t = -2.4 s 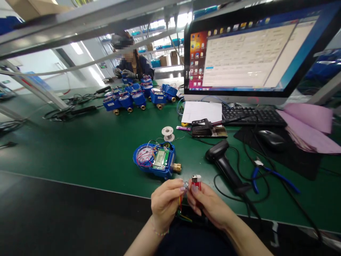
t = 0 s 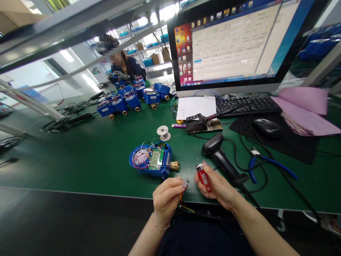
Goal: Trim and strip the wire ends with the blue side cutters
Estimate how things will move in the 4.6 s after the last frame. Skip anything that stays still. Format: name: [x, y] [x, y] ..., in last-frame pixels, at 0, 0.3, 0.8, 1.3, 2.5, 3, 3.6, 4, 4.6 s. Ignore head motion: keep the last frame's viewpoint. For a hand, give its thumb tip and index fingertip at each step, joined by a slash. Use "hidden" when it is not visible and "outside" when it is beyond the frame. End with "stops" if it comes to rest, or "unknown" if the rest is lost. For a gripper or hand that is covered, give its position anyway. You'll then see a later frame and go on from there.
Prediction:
red lighter: [204, 178] [208, 166] [196, 160] stops
blue side cutters: [261, 161] [261, 161] [261, 161] [261, 161] [263, 162] [308, 188] [214, 188] [212, 187] [235, 184]
test lead with yellow and green clips and wires: [181, 201] [180, 205] [177, 204] [170, 208] [188, 202] [191, 200] [190, 204] [190, 205] [186, 201]
left hand: [182, 190]/[186, 190] [178, 197]/[184, 195] [175, 198]/[181, 193] [173, 179]/[171, 183] [192, 175]/[186, 181] [191, 173]/[188, 177] [189, 175]/[187, 180] [189, 176]/[188, 180] [184, 173]/[182, 179]
right hand: [202, 162]/[196, 181] [201, 166]/[199, 169] [201, 166]/[199, 157] [237, 164]/[238, 159] [268, 178]/[275, 162] [305, 197]/[297, 176] [220, 200]/[214, 179] [217, 197]/[212, 183] [227, 187]/[226, 178]

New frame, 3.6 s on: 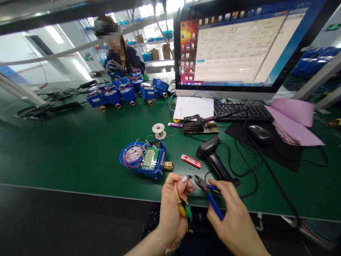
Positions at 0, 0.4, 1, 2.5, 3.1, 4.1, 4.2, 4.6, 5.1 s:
blue side cutters: [208, 191] [206, 190] [229, 188] [203, 189] [203, 189] [208, 188] [205, 189] [202, 188] [200, 190]
right hand: [214, 204]/[210, 183] [211, 201]/[207, 186] [221, 191]/[221, 182] [206, 200]/[203, 183] [208, 198]/[204, 184] [209, 198]/[208, 180] [207, 199]/[206, 180] [205, 197]/[205, 178] [203, 200]/[199, 186]

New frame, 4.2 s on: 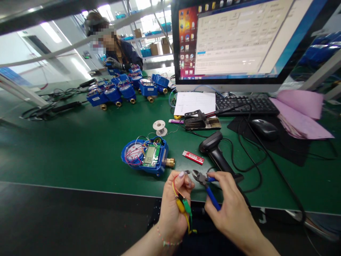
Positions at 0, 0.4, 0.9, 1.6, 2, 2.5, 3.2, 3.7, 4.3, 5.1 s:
blue side cutters: [208, 185] [205, 184] [203, 187] [205, 187] [207, 186] [204, 187] [204, 187] [222, 182] [217, 182] [247, 171]
test lead with yellow and green clips and wires: [183, 205] [184, 206] [183, 206] [183, 206] [183, 206] [184, 207] [184, 206] [179, 203] [184, 207] [186, 177]
left hand: [185, 173]/[182, 180] [187, 174]/[183, 180] [185, 174]/[182, 180] [184, 173]/[181, 180] [183, 173]/[181, 181] [185, 174]/[183, 182] [185, 173]/[183, 181] [180, 172]/[178, 178] [184, 180]/[182, 182] [189, 123]/[191, 126]
right hand: [210, 195]/[208, 176] [208, 193]/[208, 174] [205, 196]/[201, 182] [206, 194]/[204, 179] [207, 194]/[206, 180] [206, 195]/[203, 182] [206, 194]/[204, 182] [216, 187]/[217, 177] [216, 188]/[217, 175] [249, 174]/[259, 161]

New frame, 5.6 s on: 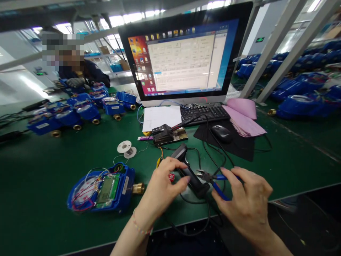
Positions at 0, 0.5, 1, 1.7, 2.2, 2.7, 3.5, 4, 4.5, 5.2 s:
blue side cutters: [214, 181] [202, 192] [194, 197] [190, 205] [191, 196] [195, 197] [192, 198] [191, 199] [190, 198] [183, 206]
left hand: [185, 174]/[186, 168] [191, 192]/[186, 185] [188, 197]/[180, 191] [186, 202]/[177, 197] [182, 199]/[170, 186] [180, 195]/[174, 189] [176, 192]/[172, 192] [174, 192]/[173, 195] [173, 192]/[172, 192] [170, 190]/[169, 185]
right hand: [218, 180]/[224, 171] [206, 196]/[205, 175] [195, 205]/[197, 183] [190, 219]/[185, 195] [190, 203]/[195, 182] [188, 197]/[201, 189] [187, 202]/[199, 193] [187, 203]/[198, 195] [187, 205]/[197, 196] [183, 207]/[191, 205]

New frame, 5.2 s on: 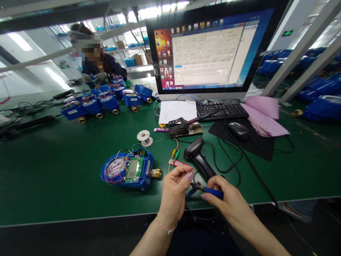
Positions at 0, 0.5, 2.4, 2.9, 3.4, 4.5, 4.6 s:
blue side cutters: [203, 190] [199, 197] hidden hidden [152, 208] [145, 224] [145, 225]
left hand: [194, 173]/[191, 170] [197, 176]/[197, 175] outside outside unknown

